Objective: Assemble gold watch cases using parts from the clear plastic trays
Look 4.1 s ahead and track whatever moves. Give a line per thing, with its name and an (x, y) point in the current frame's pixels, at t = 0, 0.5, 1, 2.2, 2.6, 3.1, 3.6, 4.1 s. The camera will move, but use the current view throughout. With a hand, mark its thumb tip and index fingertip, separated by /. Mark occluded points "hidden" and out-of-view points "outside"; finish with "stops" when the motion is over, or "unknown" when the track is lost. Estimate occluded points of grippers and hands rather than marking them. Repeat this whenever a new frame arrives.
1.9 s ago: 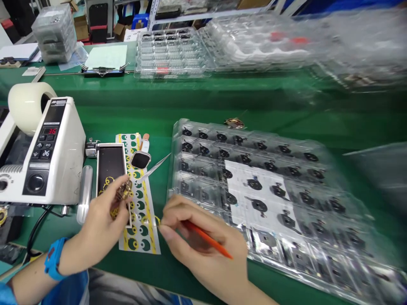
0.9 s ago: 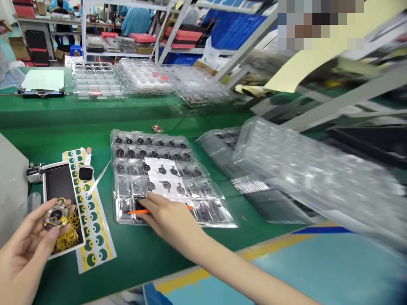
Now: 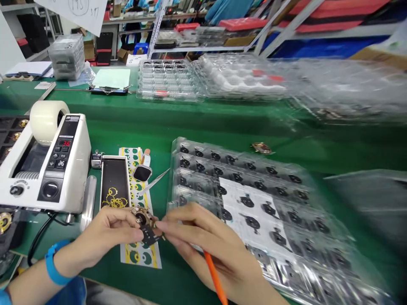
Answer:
orange plastic pry stick: (213, 273) (192, 218) (182, 216) (166, 220) (183, 253) (177, 242) stops
round black watch component with flex cable: (150, 236) (151, 219) (147, 218) (144, 214) hidden hidden hidden hidden
left hand: (154, 236)/(142, 242) (141, 222)/(149, 202) (139, 226)/(150, 203) (139, 216)/(150, 217) (152, 219)/(137, 212) (139, 222)/(148, 210) (137, 222)/(147, 211) (141, 223)/(146, 214)
right hand: (170, 229)/(151, 229) (158, 215)/(159, 227) (155, 214)/(155, 226) (153, 211)/(153, 220) (153, 224)/(147, 225) (153, 223)/(147, 217) (149, 220)/(146, 218) (151, 217)/(149, 222)

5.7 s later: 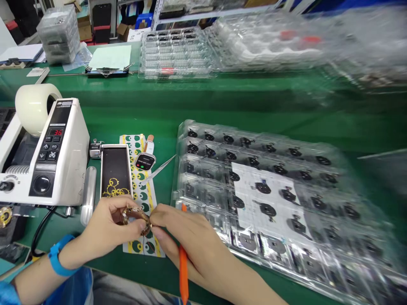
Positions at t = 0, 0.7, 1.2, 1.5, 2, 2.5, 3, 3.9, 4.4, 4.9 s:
gold watch case: (137, 220) (143, 211) (145, 214) (146, 216) (148, 219) (149, 218) (144, 213) hidden hidden (166, 118)
gold watch case: (4, 215) (4, 215) (4, 215) (4, 215) (4, 215) (4, 215) (4, 215) (4, 215) (6, 226) (99, 229)
orange plastic pry stick: (184, 254) (189, 228) (184, 222) (181, 218) (175, 211) (174, 211) (172, 216) hidden hidden (230, 234)
strip of clear tape: hidden hidden (28, 222) (52, 218) (155, 231) (151, 220) (146, 213) hidden hidden hidden
left hand: (148, 225)/(142, 226) (136, 229)/(142, 208) (19, 216)/(34, 224) (38, 236)/(46, 254) (148, 216)/(138, 235) (143, 215)/(137, 233) (137, 208)/(130, 224) (110, 271)/(94, 222) (8, 225)/(8, 221) (99, 227)/(105, 198)
right hand: (154, 222)/(152, 235) (150, 225)/(146, 225) unknown

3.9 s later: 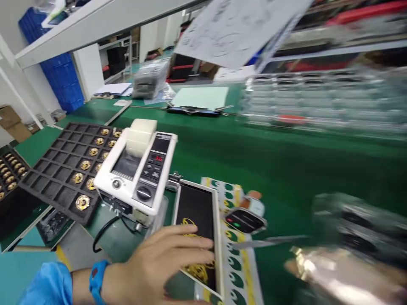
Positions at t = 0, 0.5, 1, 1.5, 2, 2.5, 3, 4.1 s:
gold watch case: (82, 202) (82, 205) (215, 264) (243, 243) (255, 255) (249, 259) (235, 268) (222, 244)
left hand: outside/(221, 255) (83, 205)/(83, 202) (222, 263)/(213, 236) (239, 243)/(240, 227) (258, 259)/(256, 238) (249, 261)/(254, 243) (257, 287)/(247, 270) (221, 258)/(233, 234)

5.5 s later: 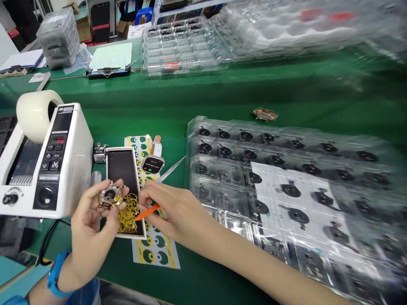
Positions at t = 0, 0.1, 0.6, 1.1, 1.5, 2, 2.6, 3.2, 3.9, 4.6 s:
gold watch case: (111, 196) (111, 197) (111, 197) (112, 198) (111, 197) (114, 198) (121, 200) (131, 207) (124, 204) (144, 218)
orange plastic pry stick: (156, 208) (154, 207) (159, 205) (159, 208) (182, 210) (173, 191) (215, 225) (256, 225) (342, 172) (244, 234)
white box of yellow rings: (125, 191) (125, 191) (125, 191) (125, 191) (132, 192) stops
left hand: (117, 204)/(112, 183) (117, 204)/(112, 183) (116, 203)/(113, 184) (117, 203)/(113, 184) (118, 203)/(114, 185) (119, 203)/(116, 186) (131, 208)/(125, 188) (146, 219)/(136, 196) (128, 206)/(124, 189) (157, 236)/(159, 221)
right hand: (147, 203)/(144, 210) (148, 203)/(143, 209) (144, 201)/(138, 207) (139, 203)/(139, 211) (159, 199)/(155, 206) (159, 188)/(153, 194) (183, 194)/(167, 201) (214, 210)/(179, 199) (284, 170)/(267, 176) (222, 199)/(205, 196)

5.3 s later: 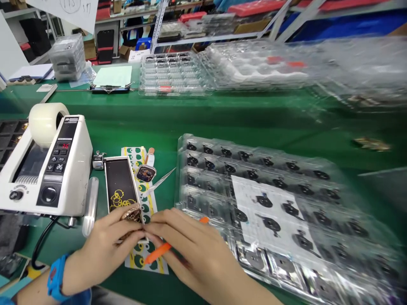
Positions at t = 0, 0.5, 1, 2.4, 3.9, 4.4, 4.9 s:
gold watch case: (134, 217) (142, 217) (144, 220) (143, 222) hidden (149, 258) (148, 250)
orange plastic pry stick: (176, 241) (181, 214) (176, 219) (168, 222) hidden hidden hidden
round black watch component with flex cable: (164, 210) (146, 215) (144, 220) (145, 218) hidden hidden hidden
left hand: (138, 229)/(151, 225) (142, 229)/(145, 202) (145, 233)/(148, 207) (150, 221)/(140, 217) unknown
right hand: (154, 230)/(143, 236) (152, 211)/(153, 223) (151, 214)/(150, 228) (149, 219)/(150, 233) unknown

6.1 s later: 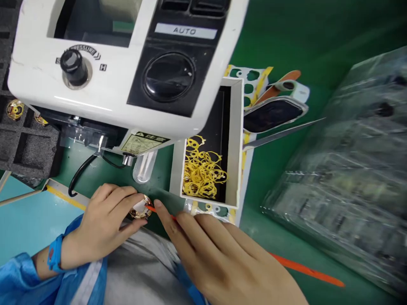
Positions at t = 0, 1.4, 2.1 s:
orange plastic pry stick: (245, 246) (239, 253) (224, 246)

